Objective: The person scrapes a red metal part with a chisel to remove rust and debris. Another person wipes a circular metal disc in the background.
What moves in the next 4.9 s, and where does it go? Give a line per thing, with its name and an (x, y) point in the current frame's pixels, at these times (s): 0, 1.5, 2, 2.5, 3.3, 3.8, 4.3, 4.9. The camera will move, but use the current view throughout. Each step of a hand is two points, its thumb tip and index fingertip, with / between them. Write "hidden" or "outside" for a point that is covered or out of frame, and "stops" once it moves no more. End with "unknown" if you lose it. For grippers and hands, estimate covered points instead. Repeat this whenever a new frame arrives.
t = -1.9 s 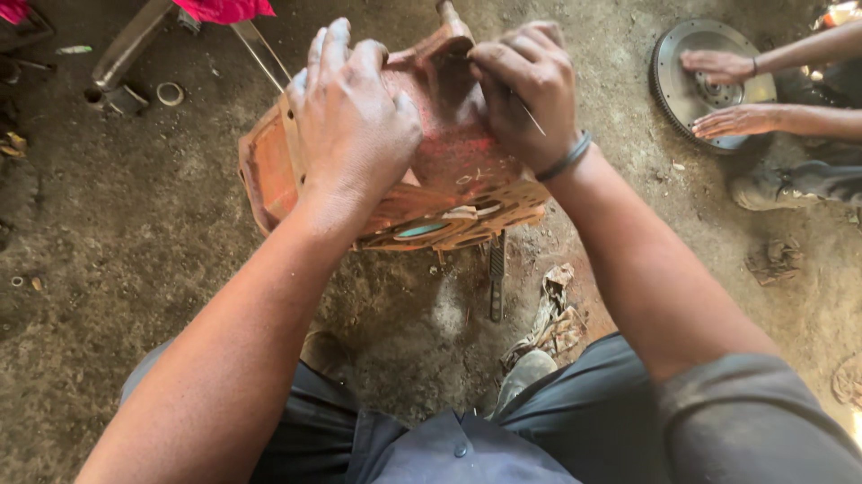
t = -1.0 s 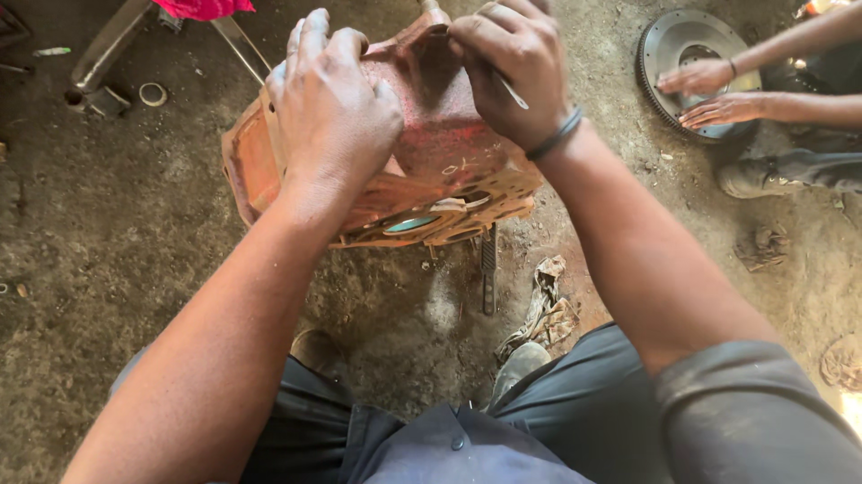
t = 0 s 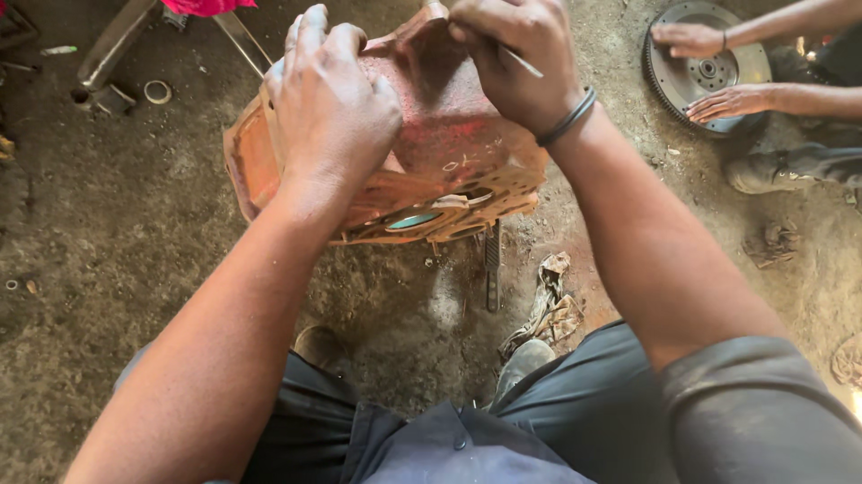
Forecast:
thin flat metal scraper blade: (512, 56) (529, 86) (527, 72) (521, 73) (524, 77) (522, 79) (525, 84) (520, 72)
right hand: (467, 36)/(458, 43) (486, 54)/(476, 45) (482, 46)/(473, 39) (487, 47)/(475, 38) (485, 51)/(472, 49) stops

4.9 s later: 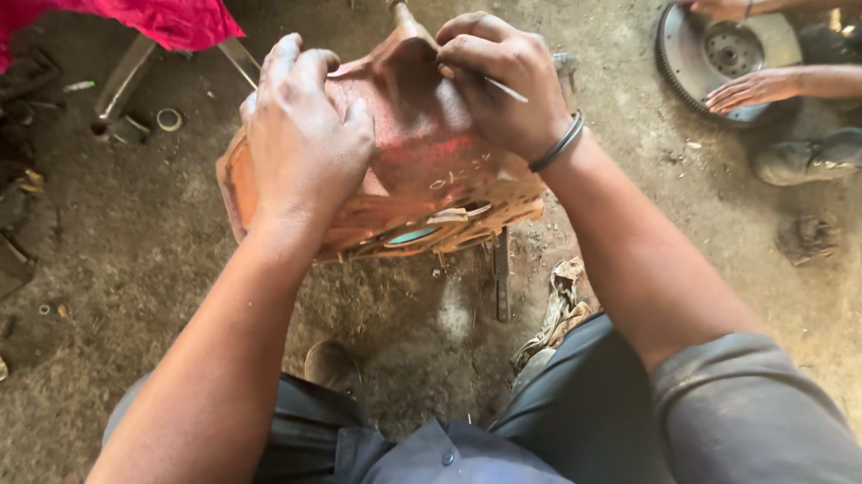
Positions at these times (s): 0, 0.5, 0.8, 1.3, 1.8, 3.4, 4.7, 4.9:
thin flat metal scraper blade: (493, 82) (498, 91) (502, 81) (507, 91) (515, 82) hidden (512, 60) (511, 57)
left hand: (347, 101)/(327, 59) (353, 101)/(329, 61) (353, 101)/(330, 60) (357, 98)/(331, 59) (352, 103)/(333, 66) (354, 104)/(337, 69) (362, 106)/(343, 71) (362, 104)/(344, 70)

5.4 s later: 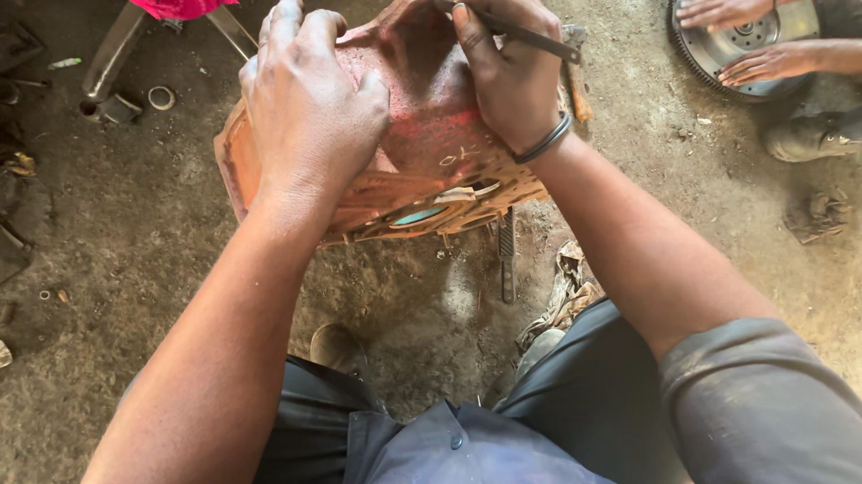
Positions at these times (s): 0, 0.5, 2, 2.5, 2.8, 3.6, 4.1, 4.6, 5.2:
thin flat metal scraper blade: (520, 34) (505, 55) (508, 36) (503, 41) (493, 45) (510, 24) hidden hidden (479, 5)
left hand: (360, 74)/(335, 31) (364, 70)/(338, 35) (364, 67)/(337, 22) (364, 70)/(339, 27) (366, 66)/(340, 19) (365, 66)/(337, 11) (361, 69)/(337, 12) (363, 66)/(336, 8) (360, 57)/(338, 15)
right hand: (457, 11)/(460, 3) (453, 14)/(453, 9) (437, 13)/(443, 11) (442, 16)/(448, 14) (435, 22)/(439, 18) (443, 7)/(448, 12) outside/(451, 14) outside/(447, 26) (446, 0)/(451, 31)

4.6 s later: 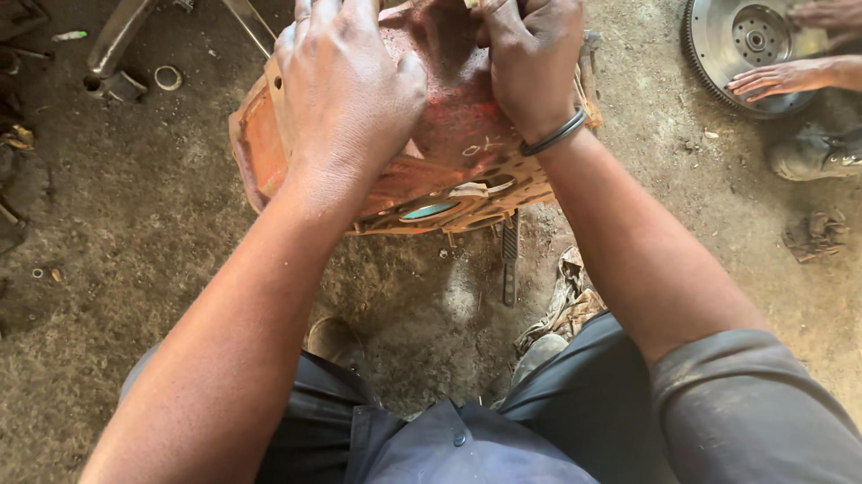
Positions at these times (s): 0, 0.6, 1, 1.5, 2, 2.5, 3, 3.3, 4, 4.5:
thin flat metal scraper blade: hidden (515, 2) outside outside (518, 11) (542, 26) (545, 11) (531, 22) (542, 29) (538, 21)
left hand: (395, 54)/outside (393, 45)/(374, 0) (393, 47)/(371, 3) (394, 42)/outside (392, 33)/(379, 12) (395, 38)/(376, 16) (394, 35)/(374, 21) (393, 46)/outside (395, 41)/(378, 17) (389, 35)/(377, 16)
right hand: outside/(479, 21) outside/(484, 26) (497, 4)/(494, 0) (485, 7)/outside (485, 12)/(481, 4) (482, 4)/(482, 3) (488, 4)/outside (483, 26)/(483, 18) (484, 27)/(480, 20) (488, 17)/(483, 3)

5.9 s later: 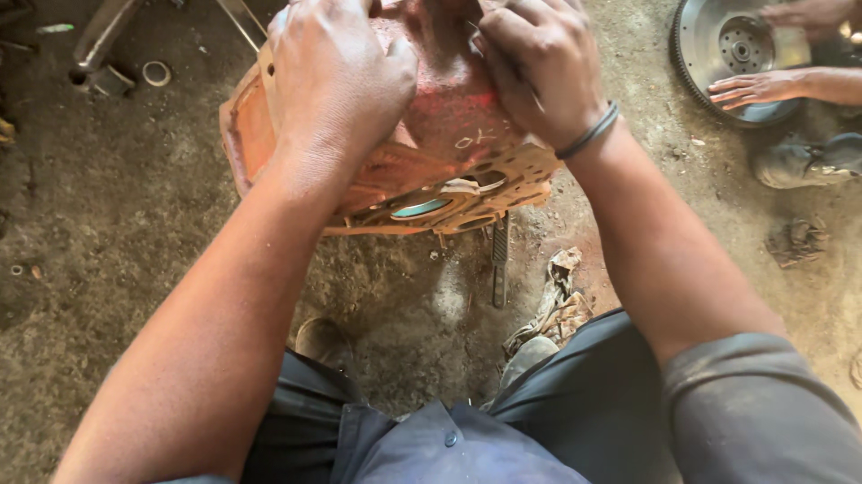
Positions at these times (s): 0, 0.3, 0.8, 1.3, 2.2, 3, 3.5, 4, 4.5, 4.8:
thin flat metal scraper blade: (520, 73) (530, 57) (543, 50) (531, 43) (513, 51) (508, 76) (518, 58) (517, 86) (519, 78) (511, 83)
right hand: (499, 33)/(495, 34) (505, 29)/(501, 28) (509, 28)/(502, 25) (512, 32)/(506, 33) (474, 30)/(468, 21) (471, 41)/(461, 43) (474, 36)/(474, 37) (474, 54)/(477, 59) (469, 41)/(472, 47) (469, 64)/(473, 67)

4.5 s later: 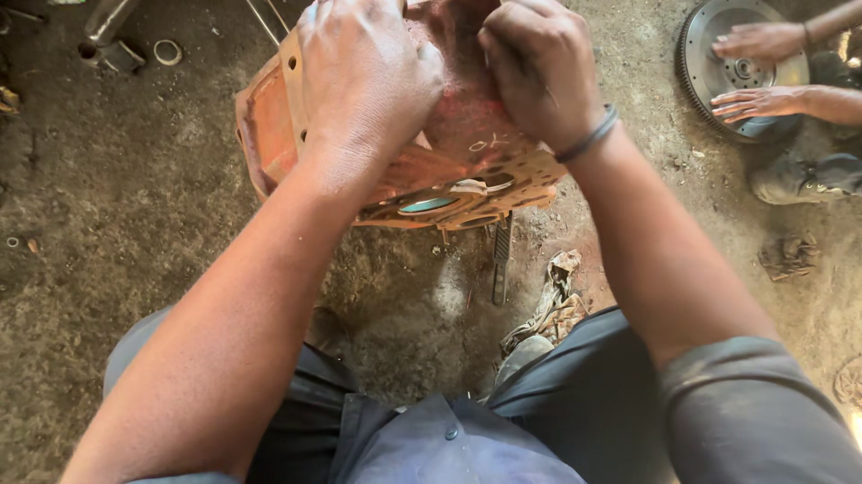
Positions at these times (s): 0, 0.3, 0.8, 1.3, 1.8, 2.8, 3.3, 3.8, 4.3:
thin flat metal scraper blade: (539, 81) (531, 85) (537, 69) (521, 106) (509, 103) (540, 83) (557, 24) (548, 41) (567, 8)
left hand: (414, 34)/(400, 7) (414, 34)/(400, 11) (416, 32)/(407, 8) (421, 35)/(407, 15) stops
right hand: (492, 41)/(494, 47) (490, 64)/(494, 67) (501, 53)/(492, 53) (500, 70)/(506, 75) (492, 80)/(497, 70) (499, 50)/(503, 58) (497, 20)/(496, 23) (495, 38)/(500, 42) (515, 18)/(518, 7)

